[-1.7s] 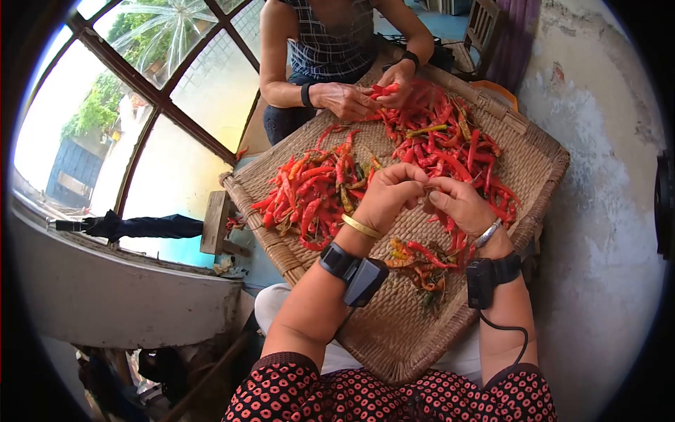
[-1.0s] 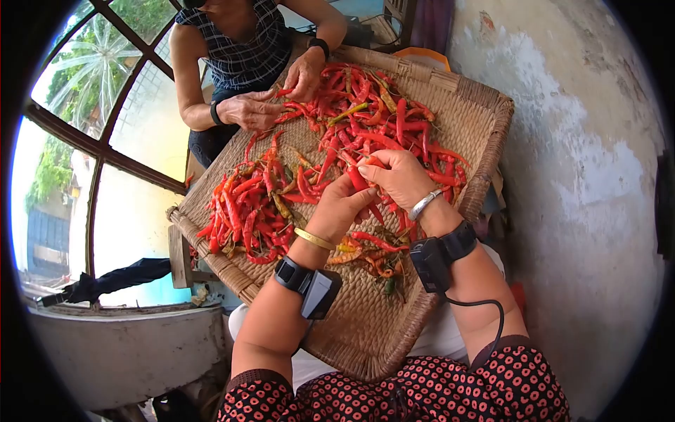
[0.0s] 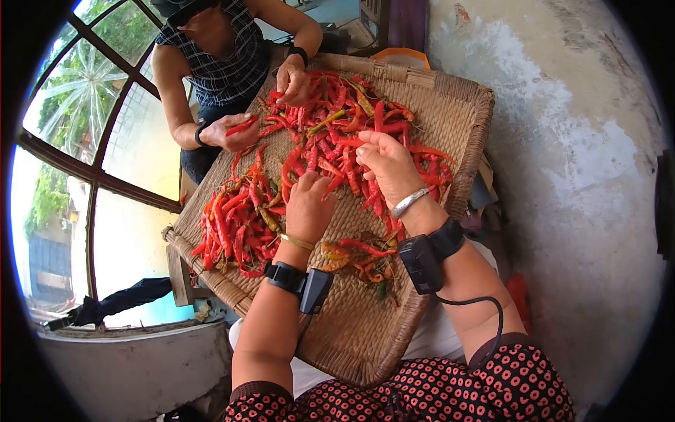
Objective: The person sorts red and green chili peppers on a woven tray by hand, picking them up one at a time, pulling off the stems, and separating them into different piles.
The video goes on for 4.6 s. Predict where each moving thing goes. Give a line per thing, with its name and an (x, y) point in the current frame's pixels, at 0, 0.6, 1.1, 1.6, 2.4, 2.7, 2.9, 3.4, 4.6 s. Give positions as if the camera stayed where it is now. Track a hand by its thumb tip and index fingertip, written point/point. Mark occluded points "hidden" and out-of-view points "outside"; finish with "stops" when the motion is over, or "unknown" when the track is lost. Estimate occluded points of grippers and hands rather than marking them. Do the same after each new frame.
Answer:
curved red chili pepper: (364, 247) (364, 247) (364, 247) (364, 247) (381, 251) (349, 212) (307, 176) hidden hidden
slender red chili pepper: hidden (316, 228) (316, 228) (316, 228) (317, 243) (317, 248) (310, 216) hidden hidden
left hand: (328, 195)/(322, 177) (295, 180)/(291, 198) (276, 173)/(272, 191) (317, 205)/(304, 205) (368, 246)/(368, 240) (350, 230)/(350, 229) (311, 194)/(308, 190) (395, 237)/(395, 213) (314, 194)/(317, 188)
right hand: (359, 148)/(358, 137) (364, 145)/(356, 143) (361, 146)/(353, 148) (358, 149)/(350, 153) (363, 144)/(356, 146) (371, 137)/(363, 139) (369, 137)/(362, 140) (365, 141)/(358, 142) (369, 145)/(361, 149)

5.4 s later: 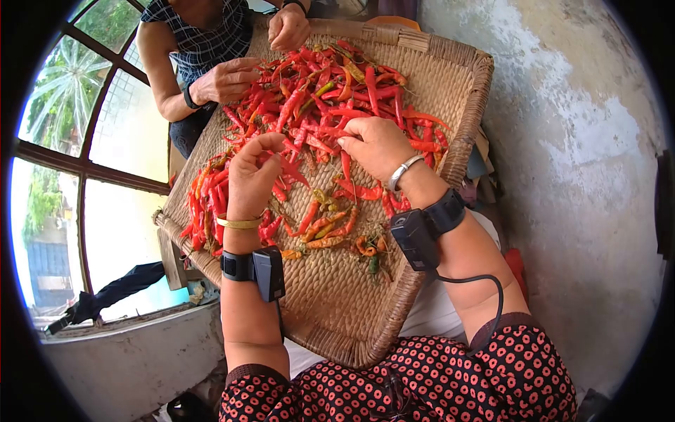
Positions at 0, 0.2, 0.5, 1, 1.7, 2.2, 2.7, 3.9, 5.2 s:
small red chili pepper: (292, 171) (275, 178) hidden hidden hidden hidden hidden hidden hidden
red chili pepper: (333, 132) (337, 126) (327, 148) hidden hidden hidden hidden hidden hidden
short red chili pepper: hidden hidden hidden (345, 164) (345, 178) hidden hidden hidden hidden
left hand: (275, 158)/(278, 135) (267, 147)/(260, 138) (321, 150)/(329, 164) (256, 139)/(251, 134) (333, 183)/(336, 179) (348, 180)/(349, 164) (353, 183)/(348, 170) (320, 152)/(306, 131) (316, 163)/(306, 138)
right hand: (340, 143)/(347, 143) (340, 141)/(345, 138) (335, 161)/(326, 145) (335, 134)/(343, 108) (347, 113)/(343, 109) (347, 113)/(340, 113) (349, 111)/(342, 110) (344, 111)/(340, 115) (338, 120)/(334, 123)

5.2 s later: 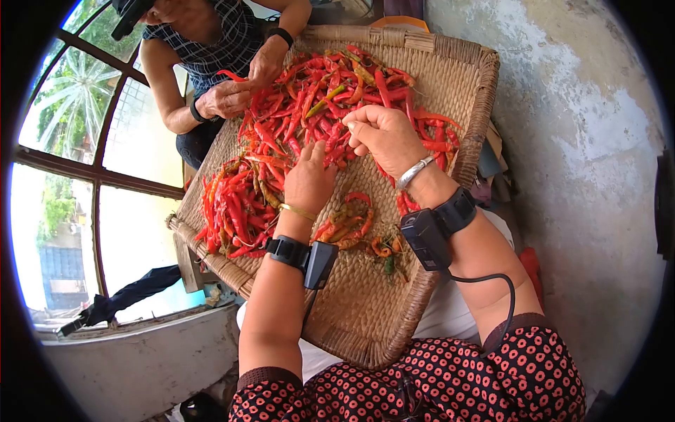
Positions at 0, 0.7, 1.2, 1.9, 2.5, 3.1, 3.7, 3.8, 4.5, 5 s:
red chili pepper: hidden hidden hidden hidden hidden hidden hidden hidden (344, 194) (341, 152)
left hand: (329, 166)/(319, 142) (275, 152)/(264, 140) (337, 188)/(326, 186) (311, 160)/(303, 152) (387, 168)/(389, 146) (388, 182)/(394, 168) (354, 192)/(356, 182) (340, 181)/(344, 172) (324, 196)/(327, 189) (269, 164)/(267, 154)
right hand: (349, 123)/(346, 126) (348, 124)/(345, 128) (347, 127)/(344, 129) (362, 108)/(362, 101) (372, 104)/(371, 94) (366, 102)/(357, 101) (362, 101)/(355, 106) (360, 102)/(356, 107) (343, 182)/(341, 173) (353, 161)/(359, 156)

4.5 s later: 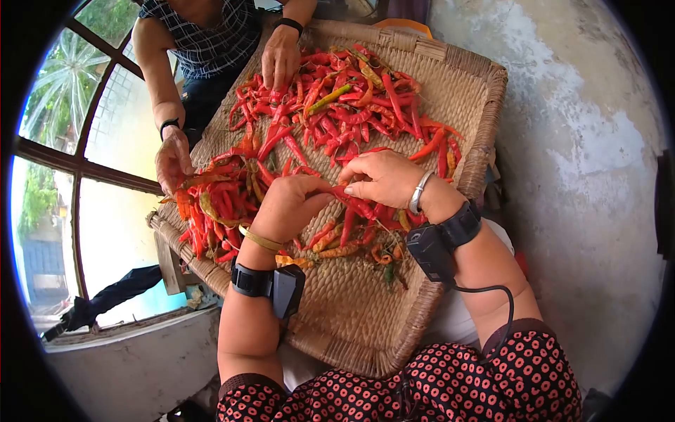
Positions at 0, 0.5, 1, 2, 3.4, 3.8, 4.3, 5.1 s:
red chili pepper: (351, 199) (349, 155) (333, 190) (324, 173) (315, 186) (315, 186) (315, 186) hidden
thin red chili pepper: hidden hidden hidden hidden (327, 195) (329, 199) (324, 204) (342, 198)
left hand: (330, 201)/(332, 193) (270, 164)/(267, 153) (327, 196)/(329, 186) (320, 190)/(320, 191) (312, 223)/(298, 222) (321, 232)/(306, 228) (314, 191)/(306, 185) (326, 200)/(325, 185)
right hand: (350, 187)/(347, 177) (362, 166)/(367, 160) (350, 189)/(350, 182) (363, 141)/(362, 135) (349, 190)/(331, 172) (364, 216)/(349, 201) (347, 199)/(338, 196) (353, 142)/(345, 141)

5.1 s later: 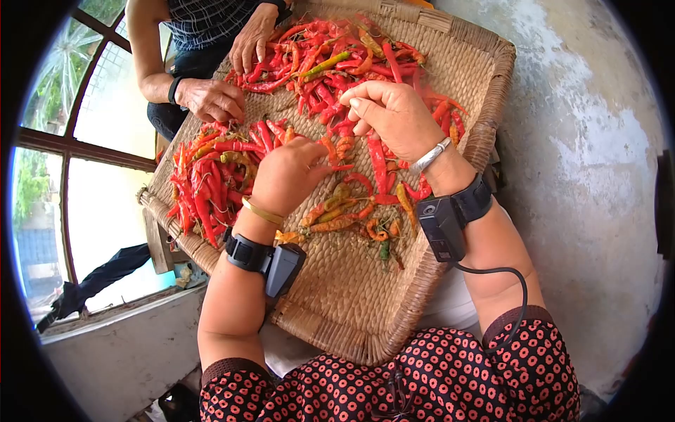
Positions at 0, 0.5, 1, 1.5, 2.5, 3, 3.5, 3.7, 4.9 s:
broad red chili pepper: (378, 164) (378, 164) (382, 155) (387, 147) (356, 88) hidden hidden hidden hidden
left hand: (320, 169)/(319, 153) (337, 188)/(335, 173) (398, 177)/(389, 161) (365, 157)/(364, 146) (354, 151)/(355, 143) (256, 108)/(245, 106) (370, 160)/(381, 141) (382, 163)/(393, 144) (266, 87)/(263, 80)
right hand: (352, 104)/(343, 104) (398, 59)/(384, 61) (400, 59)/(389, 64) (401, 59)/(389, 65) (368, 98)/(376, 92) (353, 109)/(356, 101) (358, 94)/(356, 95) (356, 96)/(354, 97) (348, 122)/(344, 121)

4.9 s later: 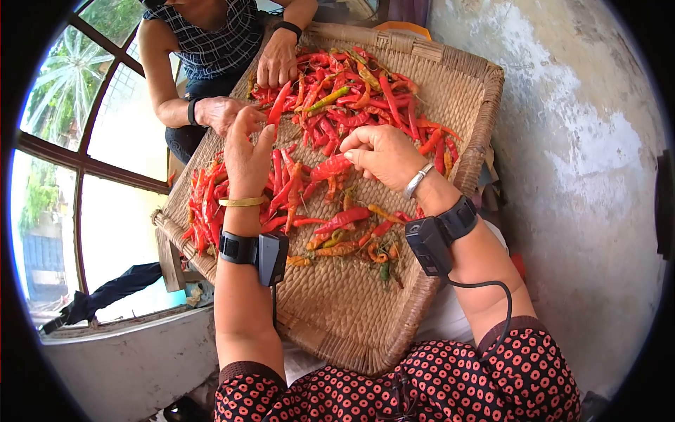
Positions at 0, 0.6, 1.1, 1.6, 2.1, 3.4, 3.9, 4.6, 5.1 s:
wrinkled red chili pepper: hidden (361, 168) (361, 168) (347, 164) (307, 137) hidden hidden hidden hidden
small red chili pepper: hidden hidden hidden hidden hidden (335, 176) (345, 166) hidden hidden
left hand: (273, 124)/(270, 117) (320, 168)/(322, 171) (343, 174)/(346, 154) (330, 165)/(334, 157) (279, 129)/(287, 124) (271, 126)/(264, 115) (333, 178)/(335, 163) (326, 155)/(325, 148) (277, 128)/(271, 115)
right hand: (346, 156)/(343, 155) (350, 139)/(348, 142) (355, 130)/(351, 131) (357, 125)/(352, 127) (356, 127)/(354, 125) (349, 175)/(359, 173) (346, 151)/(356, 152) (350, 137)/(354, 140) unknown

